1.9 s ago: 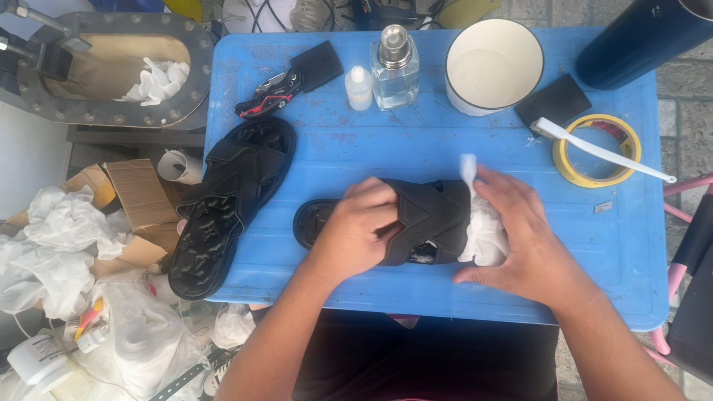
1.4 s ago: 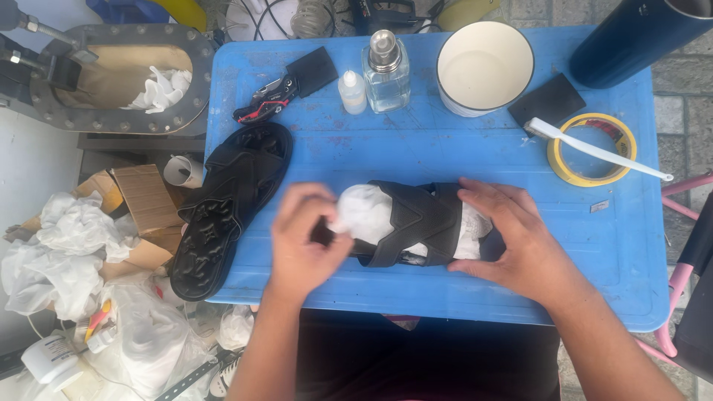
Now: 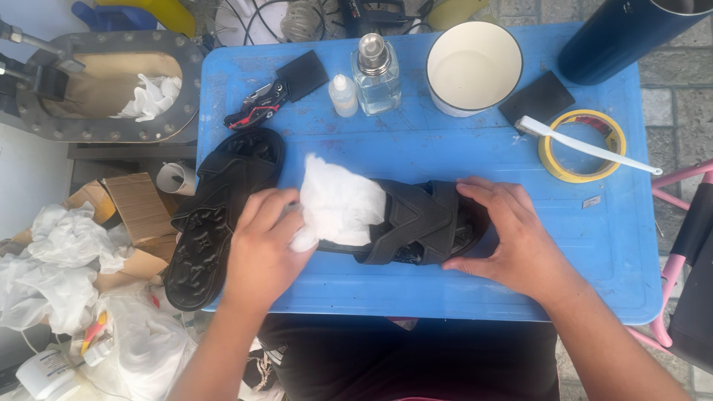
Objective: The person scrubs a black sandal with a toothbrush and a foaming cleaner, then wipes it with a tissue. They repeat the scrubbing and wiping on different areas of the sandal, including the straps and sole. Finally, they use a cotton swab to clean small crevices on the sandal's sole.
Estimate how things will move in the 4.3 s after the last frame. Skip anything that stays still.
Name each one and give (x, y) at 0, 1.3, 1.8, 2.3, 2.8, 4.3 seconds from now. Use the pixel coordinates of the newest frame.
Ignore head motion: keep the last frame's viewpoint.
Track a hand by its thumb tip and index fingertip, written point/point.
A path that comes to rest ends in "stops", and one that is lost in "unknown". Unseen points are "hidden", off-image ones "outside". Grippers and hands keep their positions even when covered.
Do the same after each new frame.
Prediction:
black cross-strap sandal: (394, 223) (390, 221) (379, 220) (387, 218) (384, 215) (397, 216)
white tissue: (339, 205) (321, 221) (478, 323) (502, 293) (479, 288) (412, 304)
left hand: (313, 233)/(305, 218) (317, 244)/(290, 221) (439, 368)/(428, 323) (411, 241)/(420, 179) (451, 243)/(426, 165) (432, 232)/(436, 188)
right hand: (449, 268)/(463, 186) (453, 266)/(464, 191) (487, 306)/(507, 277) (527, 249)/(571, 219) (513, 241)/(520, 229) (438, 260)/(441, 246)

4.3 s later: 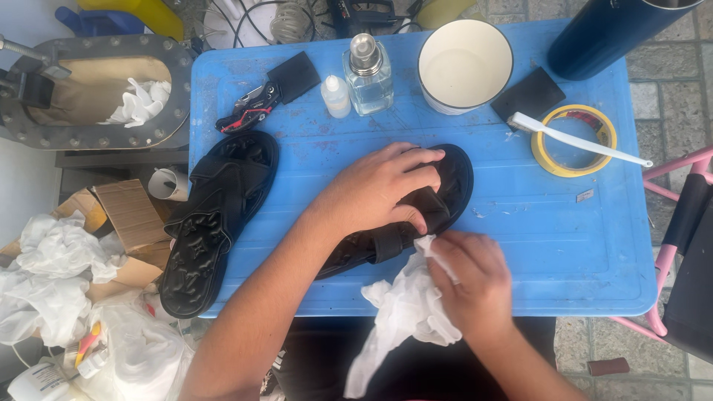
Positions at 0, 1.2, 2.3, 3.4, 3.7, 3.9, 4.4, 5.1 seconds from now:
black cross-strap sandal: (390, 217) (385, 210) (393, 204) (398, 222) (388, 221) (395, 222) (408, 227) (459, 243)
white tissue: (408, 305) (410, 297) (360, 322) (457, 290) (476, 285) (469, 290) (522, 271) (505, 302)
left hand: (425, 232)/(428, 188) (402, 263)/(389, 255) (390, 222)/(399, 223) (408, 276)/(390, 271) (392, 276)/(386, 258) (366, 264)/(362, 246) (400, 289)/(368, 248) (398, 255)/(391, 252)
right hand: (432, 260)/(435, 246) (431, 246)/(443, 237) (375, 279)/(378, 265) (475, 247)/(491, 208) (504, 245)/(505, 211) (488, 250)/(509, 221) (534, 258)/(557, 244) (495, 310)/(525, 307)

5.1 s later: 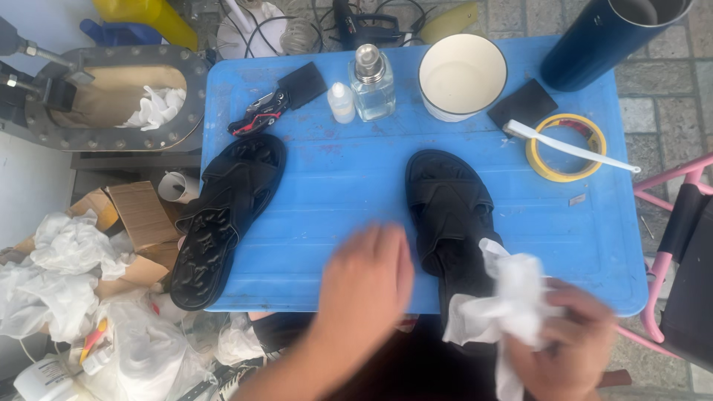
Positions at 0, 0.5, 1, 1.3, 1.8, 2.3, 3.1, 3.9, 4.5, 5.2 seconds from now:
black cross-strap sandal: (459, 243) (448, 253) (455, 268) (457, 265) (461, 265) (461, 272) (454, 256) (424, 240) (411, 198) (406, 192)
white tissue: (504, 301) (488, 296) (493, 216) (530, 188) (538, 188) (511, 242) (529, 247) (587, 284) (441, 216) (394, 243)
left hand: (401, 254)/(394, 252) (418, 207)/(401, 204) (432, 203)/(433, 188) (434, 195)/(430, 190) (437, 193)/(428, 190) (439, 201)/(420, 198) (422, 193)/(405, 194) (425, 274)/(450, 205) (416, 195)/(403, 171) (406, 180)/(396, 177)
right hand: (494, 309)/(523, 305) (503, 294)/(514, 266) (481, 239)/(474, 225) (457, 212)/(467, 206) (459, 204)/(461, 191) (493, 229)/(494, 217) (534, 229)/(561, 218) (611, 278)/(625, 271) (440, 227)/(443, 209) (401, 253)/(396, 233)

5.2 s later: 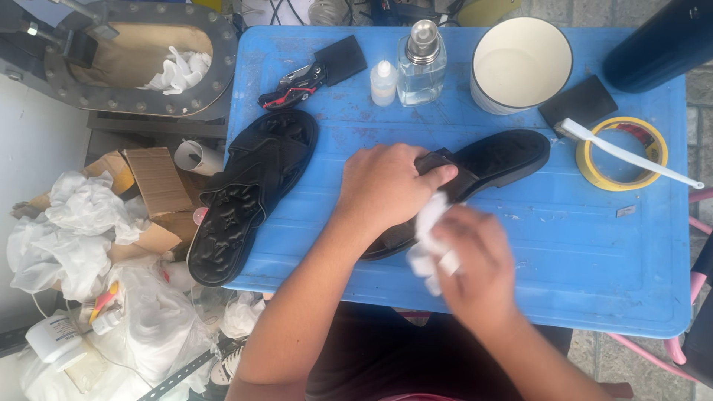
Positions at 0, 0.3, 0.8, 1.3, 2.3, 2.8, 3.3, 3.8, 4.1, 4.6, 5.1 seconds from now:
black cross-strap sandal: (448, 185) (450, 186) (449, 183) (449, 189) (436, 212) (438, 212) (436, 221) (446, 219) (446, 220) (451, 222) (464, 222)
white tissue: (432, 238) (443, 228) (449, 217) (449, 235) (555, 229) (468, 216) (634, 257) (601, 259) (602, 242) (569, 243) (612, 256)
left hand: (455, 173)/(440, 168) (458, 174)/(438, 172) (456, 170)/(437, 171) (460, 178)/(433, 183) (379, 277)/(337, 177) (351, 247)/(335, 204) (351, 221)/(338, 199) (458, 283)/(435, 200) (456, 278)/(438, 183) (456, 273)/(441, 185) (461, 258)/(480, 204)
right hand: (438, 250)/(438, 228) (445, 250)/(439, 227) (441, 234)/(440, 218) (444, 226)/(454, 215) (550, 257)/(585, 218) (471, 245)/(462, 209) (652, 275)/(662, 249) (631, 258)/(633, 244) (607, 249)/(627, 230) (570, 249)/(580, 231) (598, 258)/(617, 261)

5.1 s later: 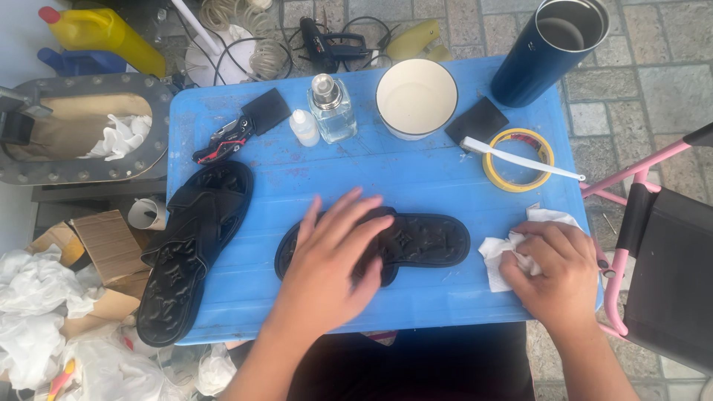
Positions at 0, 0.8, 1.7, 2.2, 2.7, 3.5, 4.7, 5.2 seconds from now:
black cross-strap sandal: (374, 244) (379, 246) (384, 248) (388, 246) (389, 245) (385, 249) (375, 252) (348, 267)
white tissue: (517, 252) (521, 250) (525, 247) (524, 249) (518, 250) (486, 238) (461, 238) (438, 302)
left hand: (379, 276)/(383, 226) (434, 247)/(424, 238) (452, 245)/(437, 218) (450, 244)/(444, 217) (455, 243)/(446, 218) (425, 281)/(434, 213) (415, 285)/(424, 219) (437, 351)/(440, 294)
right hand: (508, 256)/(521, 256) (510, 251)/(516, 239) (513, 252)/(518, 239) (498, 270)/(490, 233) (492, 290)/(486, 235) (455, 263)/(451, 237) (442, 274)/(435, 265) (485, 293)/(451, 255)

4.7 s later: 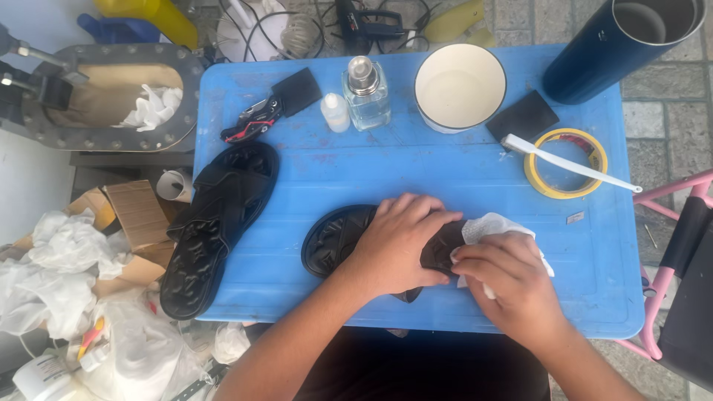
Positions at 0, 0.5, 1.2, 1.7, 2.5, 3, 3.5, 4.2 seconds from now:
black cross-strap sandal: (403, 247) (376, 264) (369, 250) (387, 246) stops
white tissue: (497, 241) (456, 327) (298, 268) (403, 250) (544, 236) (532, 253) (599, 268) outside
clear tub of cotton swabs: hidden hidden hidden hidden hidden hidden (397, 166) (412, 162)
left hand: (442, 284)/(458, 217) (465, 360)/(475, 304) (339, 239)/(328, 238) (400, 264)/(377, 246) outside outside (377, 208)/(394, 194) (379, 214)/(385, 196)
right hand: (473, 276)/(467, 267) (520, 303)/(484, 258) (440, 267)/(432, 255) (450, 197)/(436, 185) (538, 201)/(553, 185) (547, 217)/(579, 204) (569, 287)/(610, 262) (684, 309)/(711, 291)

